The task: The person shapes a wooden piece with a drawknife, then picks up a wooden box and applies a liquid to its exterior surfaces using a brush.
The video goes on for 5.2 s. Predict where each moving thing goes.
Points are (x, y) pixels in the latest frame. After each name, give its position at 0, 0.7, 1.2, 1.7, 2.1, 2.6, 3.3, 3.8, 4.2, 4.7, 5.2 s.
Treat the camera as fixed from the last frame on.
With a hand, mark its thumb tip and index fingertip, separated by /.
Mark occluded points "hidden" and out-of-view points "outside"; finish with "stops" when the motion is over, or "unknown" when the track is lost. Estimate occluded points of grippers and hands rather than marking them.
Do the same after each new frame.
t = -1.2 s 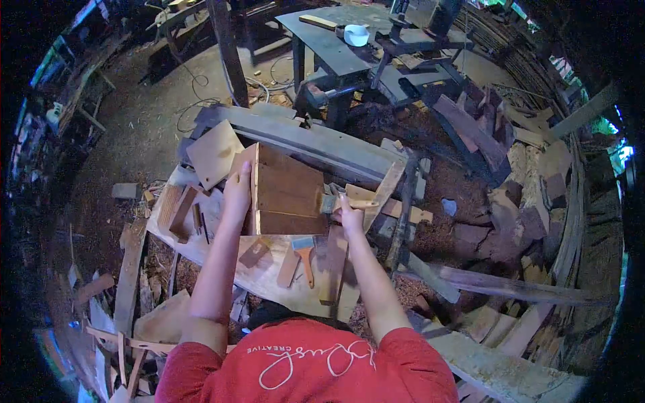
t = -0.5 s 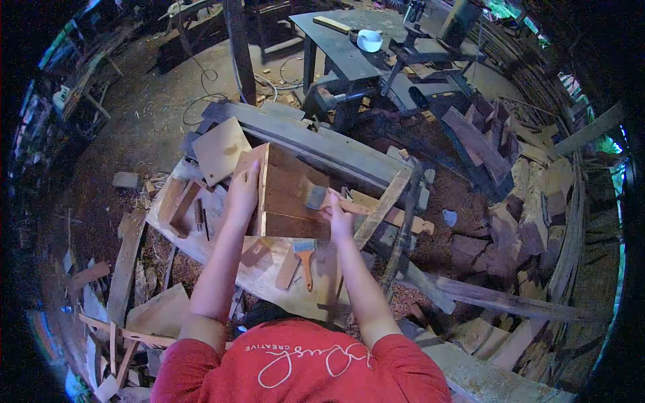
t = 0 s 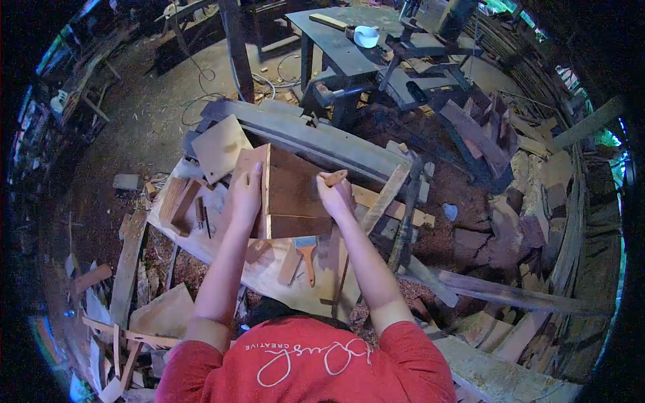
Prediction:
wide paintbrush with wooden handle: (333, 180) (354, 188) (324, 167) (334, 177) (324, 177) (334, 192) (351, 215) (326, 203) (334, 214) (331, 222) (340, 227)
left hand: (256, 165)/(257, 181) (255, 165)/(256, 180) (260, 169)/(259, 184) (249, 173)/(252, 185) (258, 172)/(259, 181) (272, 172)/(267, 184) (267, 167)/(266, 177) (276, 169)/(270, 180) stops
right hand: (321, 178)/(323, 175) (344, 183)/(346, 184) (326, 161)/(320, 158) (329, 172)/(332, 169) (323, 170)/(314, 164) (326, 188)/(327, 184) (348, 208)/(346, 207) (321, 194)/(319, 185) (336, 209)/(330, 205) (320, 215)/(320, 210) (340, 221)/(332, 218)

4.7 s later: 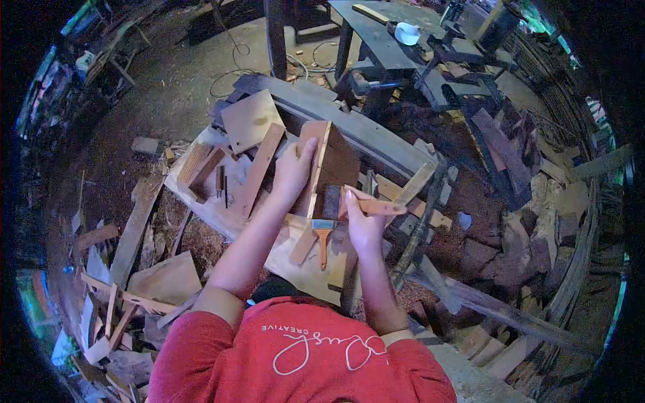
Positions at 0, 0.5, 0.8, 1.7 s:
wide paintbrush with wooden handle: (359, 205) (362, 213) (367, 212) (376, 218)
right hand: (349, 196)/(349, 191) (364, 207)/(356, 203) (362, 205)/(359, 207) (374, 210)/(371, 210)

